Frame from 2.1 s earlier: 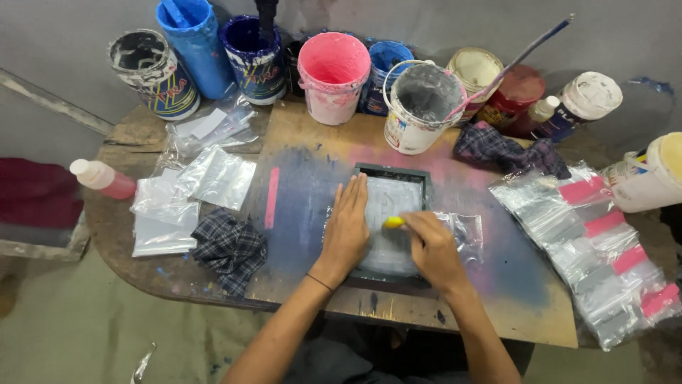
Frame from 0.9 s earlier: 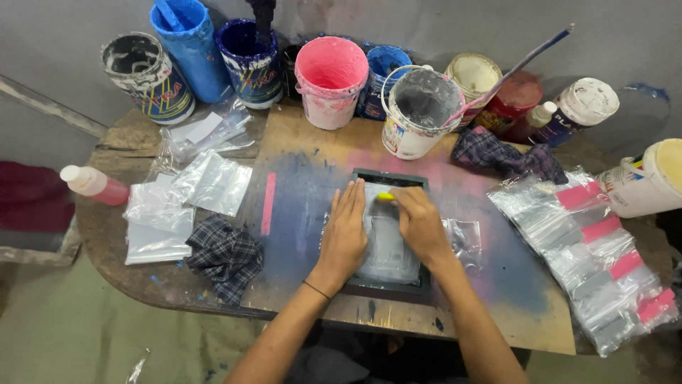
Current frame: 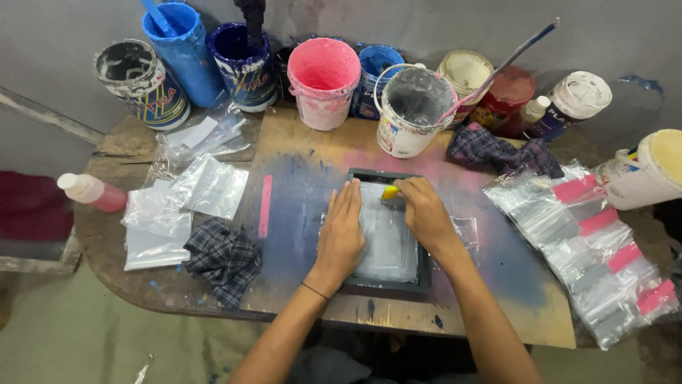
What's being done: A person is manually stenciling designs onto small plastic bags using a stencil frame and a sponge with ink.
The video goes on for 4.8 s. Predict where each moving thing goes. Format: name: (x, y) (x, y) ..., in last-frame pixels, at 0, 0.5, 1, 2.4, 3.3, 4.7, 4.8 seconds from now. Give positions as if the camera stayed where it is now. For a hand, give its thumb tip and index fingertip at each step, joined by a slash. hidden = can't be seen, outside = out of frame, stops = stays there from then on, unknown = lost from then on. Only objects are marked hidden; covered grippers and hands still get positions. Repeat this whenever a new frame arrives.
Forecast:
yellow ink squeegee: (389, 193) (388, 247) (383, 211) (381, 213) (395, 183) (381, 211) (377, 213)
right hand: (402, 191)/(394, 186) (406, 251)/(391, 240) (394, 212)/(387, 206) (396, 215)/(385, 212) (417, 192)/(402, 181) (389, 220)/(384, 210) (389, 225)/(380, 214)

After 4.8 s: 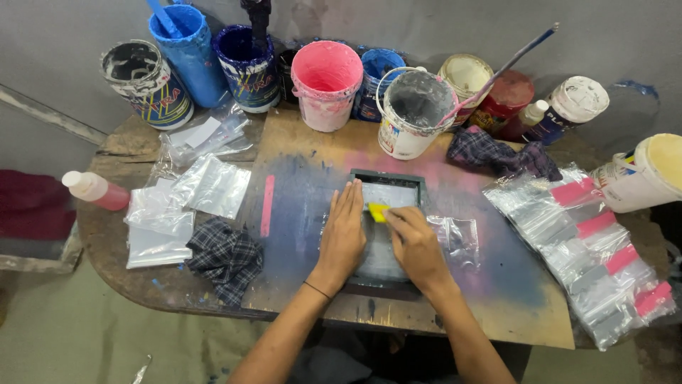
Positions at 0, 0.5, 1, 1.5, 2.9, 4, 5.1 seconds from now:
yellow ink squeegee: (378, 212) (390, 234) (384, 182) (379, 197) (388, 258) (389, 261) (388, 193)
left hand: (351, 218)/(360, 182) (349, 218)/(359, 181) (353, 218)/(360, 178) (350, 218)/(359, 177) (348, 219)/(358, 181) (345, 224)/(356, 181) (322, 204)/(324, 185)
right hand: (390, 225)/(381, 214) (405, 251)/(393, 239) (394, 186)/(390, 179) (400, 203)/(383, 196) (402, 269)/(388, 264) (404, 264)/(390, 253) (420, 220)/(431, 203)

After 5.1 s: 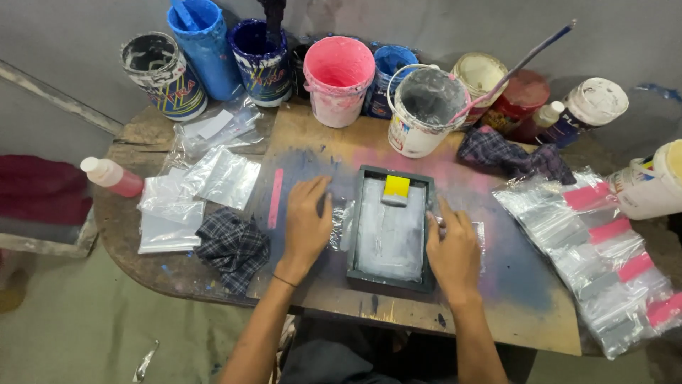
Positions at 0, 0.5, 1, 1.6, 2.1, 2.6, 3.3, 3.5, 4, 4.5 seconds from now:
dark stencil screen frame: (391, 228) (390, 230) (391, 229) (392, 227) (403, 223) (432, 232) (424, 233) stops
left hand: (330, 197)/(332, 179) (334, 205)/(325, 202) (330, 208)/(326, 202) (331, 208)/(327, 200) (328, 208)/(325, 200) (319, 201)/(317, 198) stops
right hand: (427, 218)/(439, 201) (420, 222)/(429, 204) (423, 221)/(430, 205) (424, 221)/(431, 204) (431, 223)/(440, 205) (467, 226)/(476, 209) (456, 227)/(465, 211) stops

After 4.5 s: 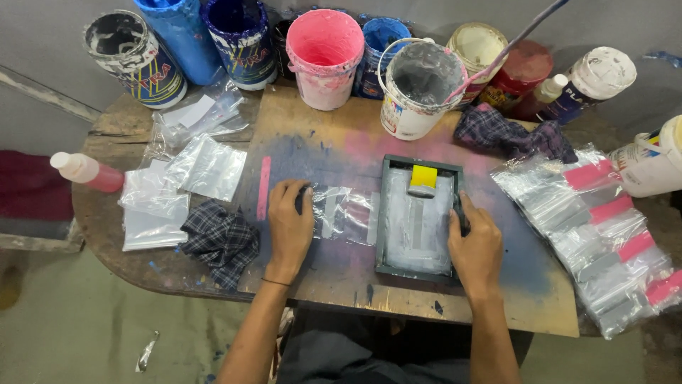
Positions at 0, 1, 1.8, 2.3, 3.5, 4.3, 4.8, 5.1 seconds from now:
yellow ink squeegee: (423, 179) (423, 179) (423, 179) (423, 179) (425, 176) (421, 228) (420, 181) (411, 199)
left hand: (309, 190)/(309, 185) (310, 190)/(310, 185) (385, 207)/(390, 182) stops
right hand: (455, 213)/(462, 196) (456, 211)/(462, 197) (453, 212)/(461, 197) (458, 202)/(463, 193) (415, 170)/(441, 159) (434, 244)/(425, 235) (430, 183)/(427, 175) (426, 205)/(416, 198)

